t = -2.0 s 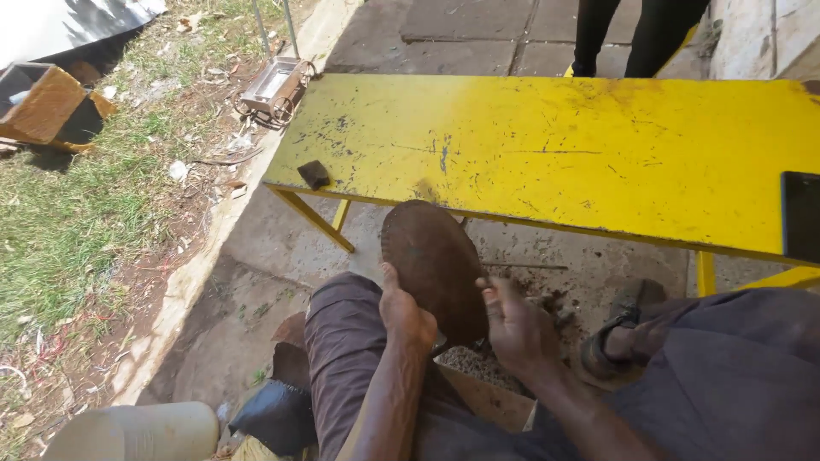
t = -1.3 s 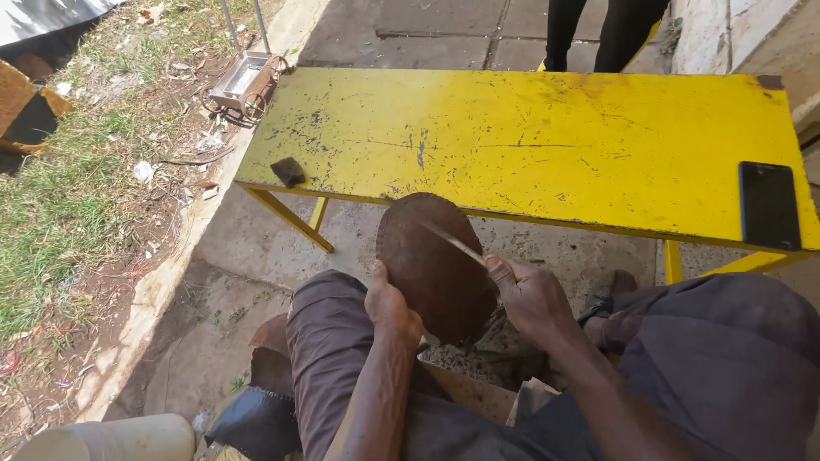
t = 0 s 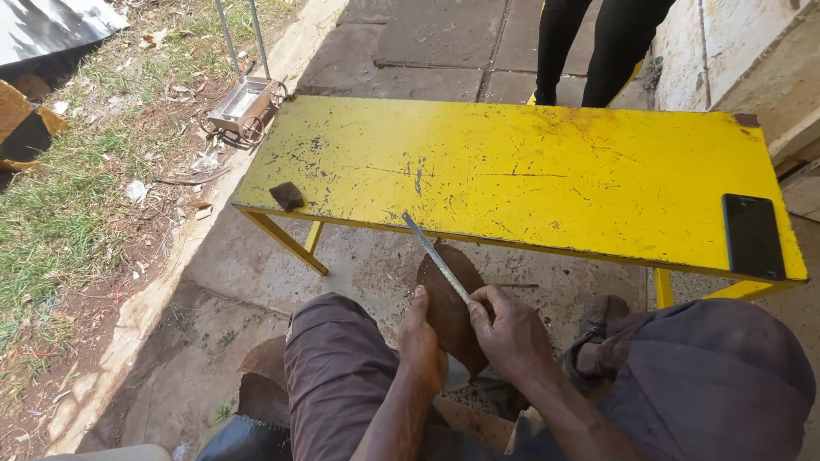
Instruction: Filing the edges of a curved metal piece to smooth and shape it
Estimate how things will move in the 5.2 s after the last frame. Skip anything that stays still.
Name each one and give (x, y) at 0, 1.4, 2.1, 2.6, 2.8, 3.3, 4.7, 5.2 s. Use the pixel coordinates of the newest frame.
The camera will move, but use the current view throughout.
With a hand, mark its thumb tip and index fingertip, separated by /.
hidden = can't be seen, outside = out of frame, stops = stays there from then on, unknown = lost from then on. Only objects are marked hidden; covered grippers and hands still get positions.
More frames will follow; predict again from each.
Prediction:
curved brown oval piece: (454, 305) (440, 323) (464, 321) (454, 324) (458, 324) (461, 321) (446, 291) (452, 292)
thin metal hacksaw blade: (454, 282) (446, 313) (446, 319) (469, 321) (465, 338) (454, 336) (459, 304) (447, 308)
left hand: (420, 290)/(443, 288) (411, 301)/(434, 305) (413, 302)/(440, 313) (416, 302)/(434, 303) (423, 303)/(446, 297) (416, 301)/(441, 319) (424, 265)/(437, 277) (397, 281)/(425, 275)
right hand: (471, 307)/(473, 301) (448, 328)/(447, 296) (452, 337)/(446, 302) (478, 326)/(466, 296) (468, 345)/(466, 310) (458, 350)/(455, 313) (472, 322)/(460, 287) (464, 337)/(451, 300)

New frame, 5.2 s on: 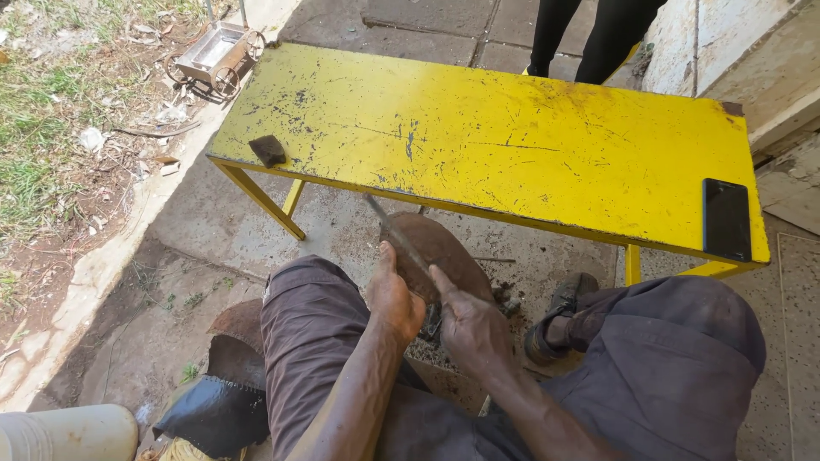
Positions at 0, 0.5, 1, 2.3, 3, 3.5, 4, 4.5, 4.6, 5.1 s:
curved brown oval piece: (439, 259) (415, 250) (431, 259) (438, 282) (439, 271) (431, 275) (433, 266) (446, 277) (453, 285) (439, 263)
thin metal hacksaw blade: (433, 274) (463, 273) (436, 275) (435, 269) (439, 276) (434, 302) (462, 255) (454, 265) (464, 259) (453, 253)
left hand: (384, 244)/(412, 240) (371, 240)/(397, 229) (387, 250)/(413, 258) (387, 252)/(398, 258) (392, 254)/(392, 260) (376, 259)/(396, 258) (401, 240)/(424, 237) (403, 244)/(426, 249) (409, 237)/(428, 242) (392, 246)/(416, 254)
right hand: (449, 304)/(437, 266) (469, 290)/(464, 253) (448, 303)/(438, 260) (445, 303)/(442, 263) (448, 307)/(443, 264) (453, 337)/(441, 290) (467, 284)/(472, 248) (463, 282)/(455, 247) (474, 284)/(469, 242) (461, 289)/(461, 248)

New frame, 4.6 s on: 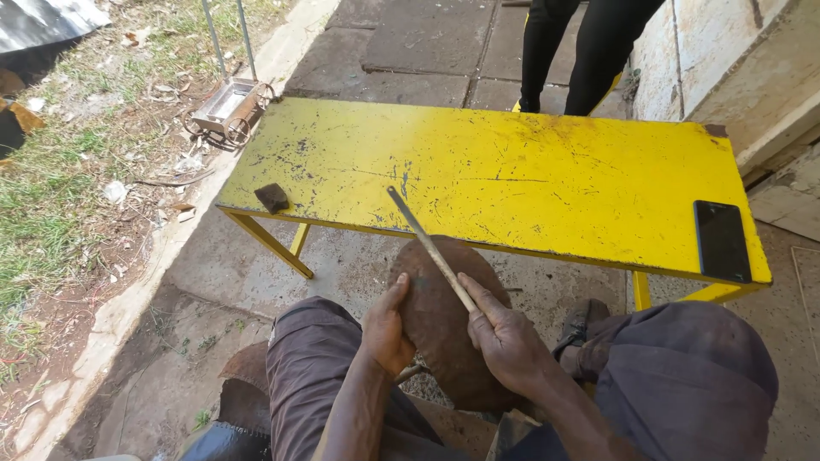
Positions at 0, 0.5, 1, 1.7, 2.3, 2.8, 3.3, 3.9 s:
curved brown oval piece: (451, 318) (438, 296) (448, 324) (456, 320) (460, 320) (458, 303) (468, 318) (462, 312)
thin metal hacksaw blade: (460, 292) (450, 286) (445, 314) (439, 329) (439, 327) (437, 327) (481, 297) (455, 302)
left hand: (406, 273)/(425, 276) (390, 281)/(416, 288) (396, 286)/(423, 296) (395, 291)/(426, 305) (397, 291)/(427, 300) (385, 279)/(426, 269) (424, 293)/(444, 289) (409, 289)/(432, 308)
right hand: (470, 316)/(465, 275) (459, 321)/(457, 281) (457, 344)/(448, 301) (451, 367)/(442, 319) (456, 367)/(445, 318) (453, 351)/(441, 319) (484, 322)/(486, 287) (468, 335)/(460, 292)

